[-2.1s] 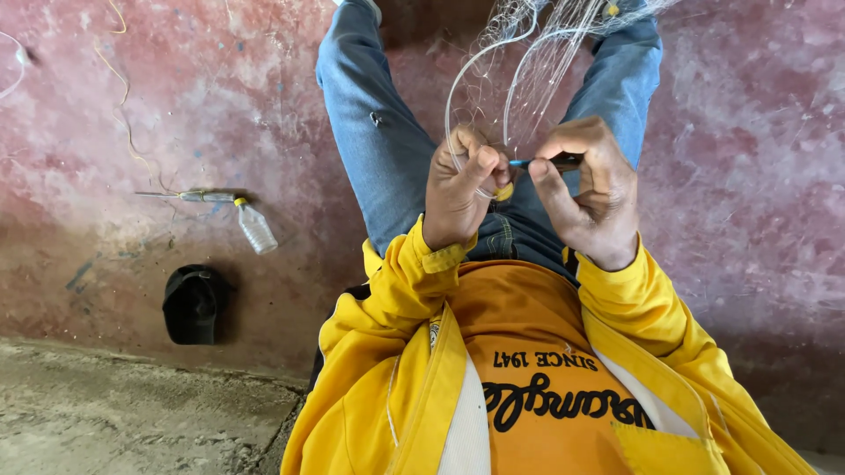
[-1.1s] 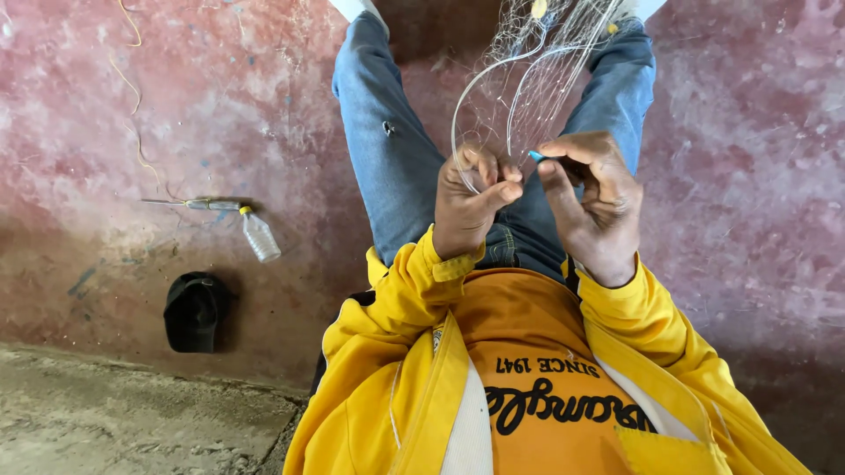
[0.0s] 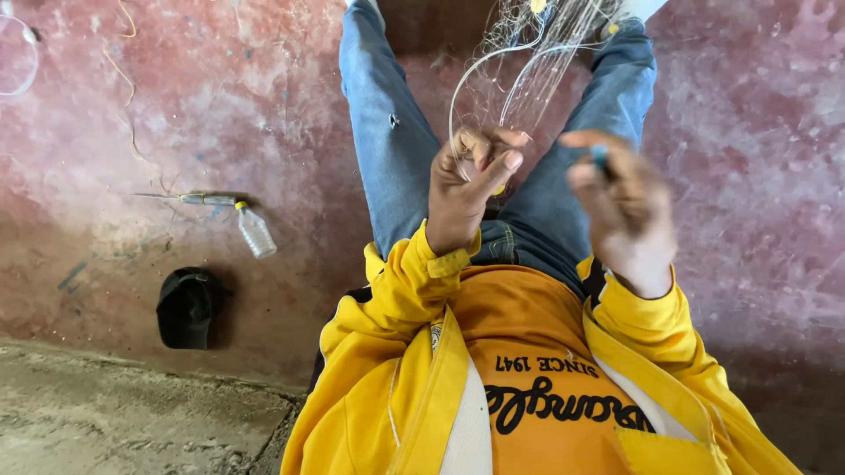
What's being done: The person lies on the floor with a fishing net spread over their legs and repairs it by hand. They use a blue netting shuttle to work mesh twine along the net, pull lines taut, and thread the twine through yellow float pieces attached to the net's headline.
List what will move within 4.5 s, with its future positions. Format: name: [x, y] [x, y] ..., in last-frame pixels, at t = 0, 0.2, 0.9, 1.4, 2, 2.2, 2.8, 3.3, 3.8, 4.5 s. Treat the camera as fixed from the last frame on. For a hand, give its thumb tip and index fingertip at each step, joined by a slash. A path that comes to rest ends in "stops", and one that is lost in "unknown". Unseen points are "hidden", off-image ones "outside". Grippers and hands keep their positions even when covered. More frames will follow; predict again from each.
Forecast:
blue netting shuttle: [601, 161] [567, 199] [525, 246] [521, 249] [607, 277] [587, 259] [627, 190] [600, 168] [582, 127] [716, 105]
fishing net with yellow floats: [522, 73] [521, 74] [517, 76] [510, 77] [509, 78] [508, 74] [509, 70] [525, 52] [528, 1] [512, 7]
left hand: [517, 157]/[480, 170] [518, 156]/[480, 172] [513, 157]/[477, 172] [512, 155]/[474, 171] [514, 149]/[472, 170] [508, 146]/[471, 161] [486, 141]/[468, 143] [501, 130]/[479, 136] [513, 78]/[481, 86] [502, 53]/[470, 72]
right hand: [583, 171]/[573, 151] [533, 198]/[530, 183] [503, 253]/[507, 245] [503, 258]/[502, 254] [582, 277]/[600, 290] [564, 262]/[571, 267] [636, 195]/[602, 171] [608, 167]/[613, 175] [570, 102]/[560, 79] [726, 80]/[687, 83]

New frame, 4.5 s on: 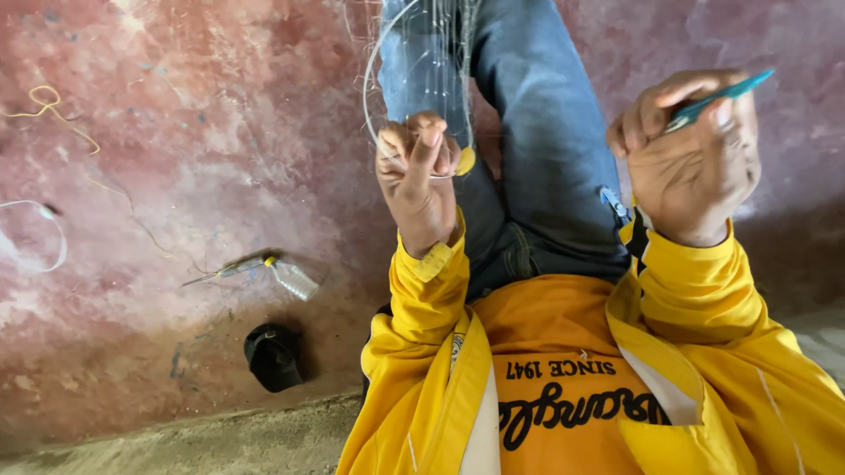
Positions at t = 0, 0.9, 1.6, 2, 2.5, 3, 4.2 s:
blue netting shuttle: [716, 100] [588, 451] [580, 432] stops
fishing net with yellow floats: [425, 77] [411, 133] [400, 155] [397, 145] [397, 141] [420, 150] [428, 122]
blue-handled scissors: [618, 214] [618, 214] [614, 214] [620, 210] [656, 223] [566, 232] [492, 174]
left hand: [436, 133]/[411, 163] [444, 223]/[423, 241] [422, 205]/[403, 232] [412, 187]/[397, 217] [415, 187]/[401, 218] [459, 217]/[428, 251] [457, 177]/[433, 214]
right hand: [716, 106]/[668, 102] outside [607, 218]/[610, 174] [622, 237]/[611, 178] [665, 248]/[645, 215] [561, 243]/[554, 216] [494, 162]/[476, 150]

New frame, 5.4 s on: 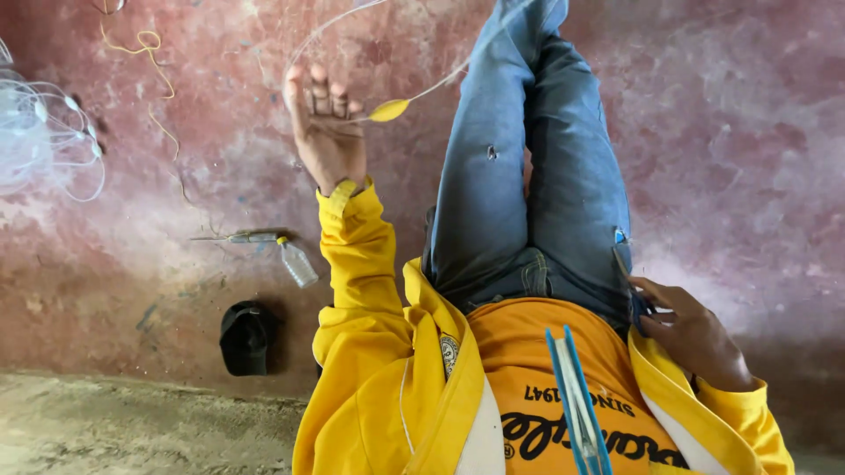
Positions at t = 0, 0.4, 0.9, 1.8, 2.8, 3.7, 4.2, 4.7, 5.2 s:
fishing net with yellow floats: [393, 66] [410, 62] [491, 8] outside [660, 91] [659, 100] [656, 106] [672, 110] [678, 115]
blue-handled scissors: [634, 290] [643, 306] [684, 317] [647, 300] [618, 280] stops
left hand: [294, 92]/[302, 72] [355, 99]/[360, 91] [418, 51]/[424, 51] [418, 54]/[421, 49] [405, 154]/[432, 138] [335, 118]/[328, 112] [316, 132]/[308, 125] [327, 138]/[317, 132] [333, 141]/[326, 133]
right hand: [646, 326]/[632, 281] [643, 341]/[639, 299] [670, 335]/[688, 299] [639, 303]/[642, 288] [783, 153]/[763, 148] outside/[842, 228] outside/[844, 224] outside outside

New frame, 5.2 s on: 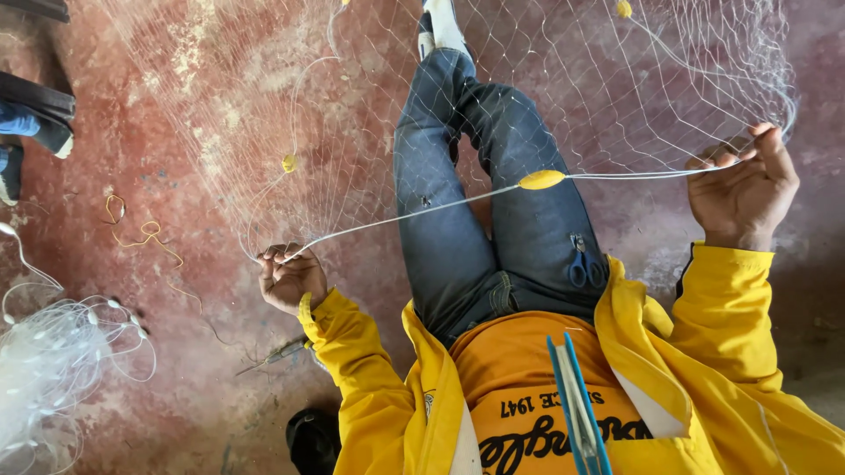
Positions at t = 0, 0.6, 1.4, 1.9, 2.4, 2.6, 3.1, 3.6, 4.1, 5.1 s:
blue netting shuttle: [578, 404] [578, 404] [578, 404] [578, 404] [578, 404] [578, 404] [556, 388] [479, 223] [485, 221] [516, 235]
fishing net with yellow floats: [522, 112] [633, 121] [487, 140] [480, 153] [437, 167] [420, 160] [397, 149] [416, 152] [429, 155] [446, 145]
left hand: [269, 260]/[260, 256] [505, 88]/[584, 77] [362, 199]/[367, 196] [364, 225]/[370, 230] [417, 220]/[406, 237] [420, 213]/[406, 231] [381, 217]/[370, 237] [415, 229]/[412, 218] [426, 226]/[430, 223] [464, 218]/[448, 218]
right hand: [761, 131]/[754, 133] [684, 211]/[672, 215] [642, 170]/[636, 176] [621, 172]/[619, 179] [643, 154]/[634, 150] [674, 209]/[657, 159] [495, 343]/[475, 344] [470, 209]/[450, 200] [482, 204]/[462, 196] [493, 227]/[497, 214]

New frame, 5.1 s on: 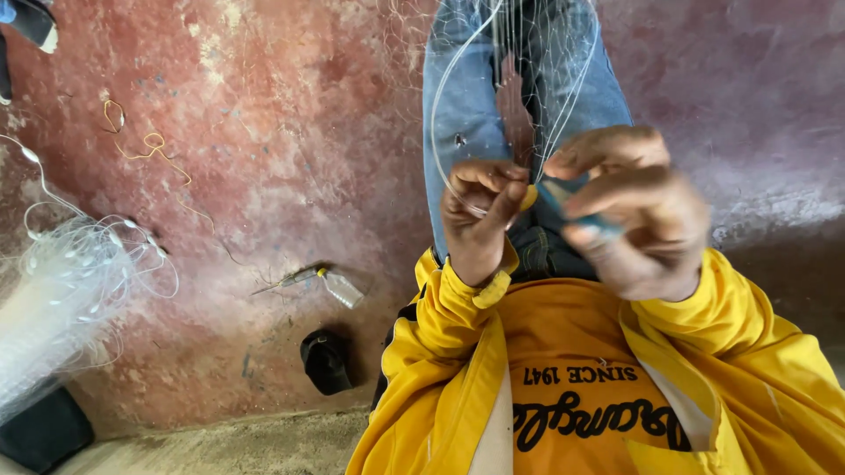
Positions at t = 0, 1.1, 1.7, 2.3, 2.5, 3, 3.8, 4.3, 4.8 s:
blue netting shuttle: [576, 211] [567, 210] [571, 213] [582, 223] [560, 214] [582, 211] [586, 279] [590, 326] [541, 241]
fishing net with yellow floats: [508, 92] [499, 120] [513, 108] [484, 111] [476, 110] [469, 106] [454, 114] [470, 101] [459, 105]
left hand: [519, 189]/[500, 189] [477, 191]/[463, 190] [488, 190]/[472, 192] [459, 204]/[441, 196] [474, 209]/[460, 197] [473, 198]/[453, 192] [455, 208]/[450, 215] [495, 204]/[480, 211] [469, 203]/[464, 217]
right hand: [567, 219]/[578, 206] [519, 208]/[503, 209] [520, 215]/[508, 211] [522, 216]/[512, 211] [508, 209]/[498, 191] [515, 209]/[507, 195] [533, 310]/[508, 295] [542, 365]/[519, 384] [511, 217]/[494, 222]

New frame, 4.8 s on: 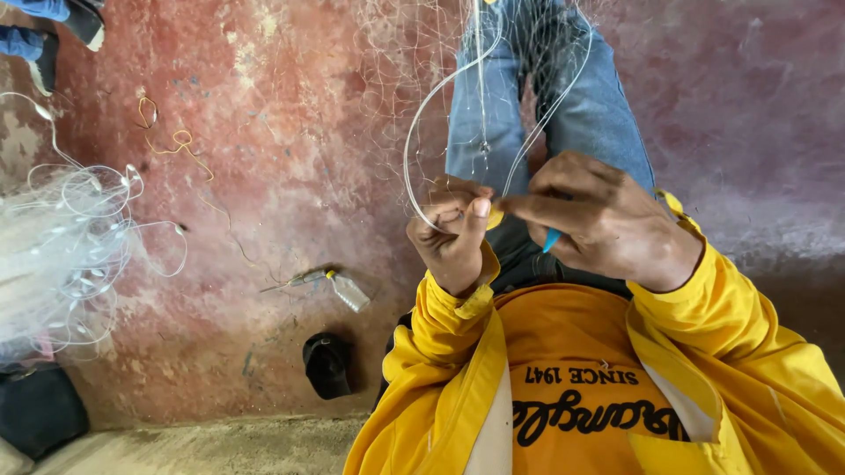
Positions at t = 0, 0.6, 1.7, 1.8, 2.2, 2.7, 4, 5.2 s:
blue netting shuttle: [552, 237] [569, 199] [557, 214] [551, 215] [583, 200] [566, 187] [556, 203] [569, 318]
left hand: [486, 196]/[481, 210] [486, 196]/[479, 206] [491, 190]/[475, 205] [487, 188]/[475, 203] [483, 189]/[467, 194] [501, 194]/[482, 192] [497, 191]/[478, 201] [494, 180]/[477, 194]
right hand: [525, 209]/[509, 213] [501, 200]/[498, 186] [514, 178]/[505, 174] [517, 178]/[505, 173] [537, 174]/[530, 174] [532, 185]/[523, 182] [516, 197]/[508, 182] [524, 309]/[499, 311]

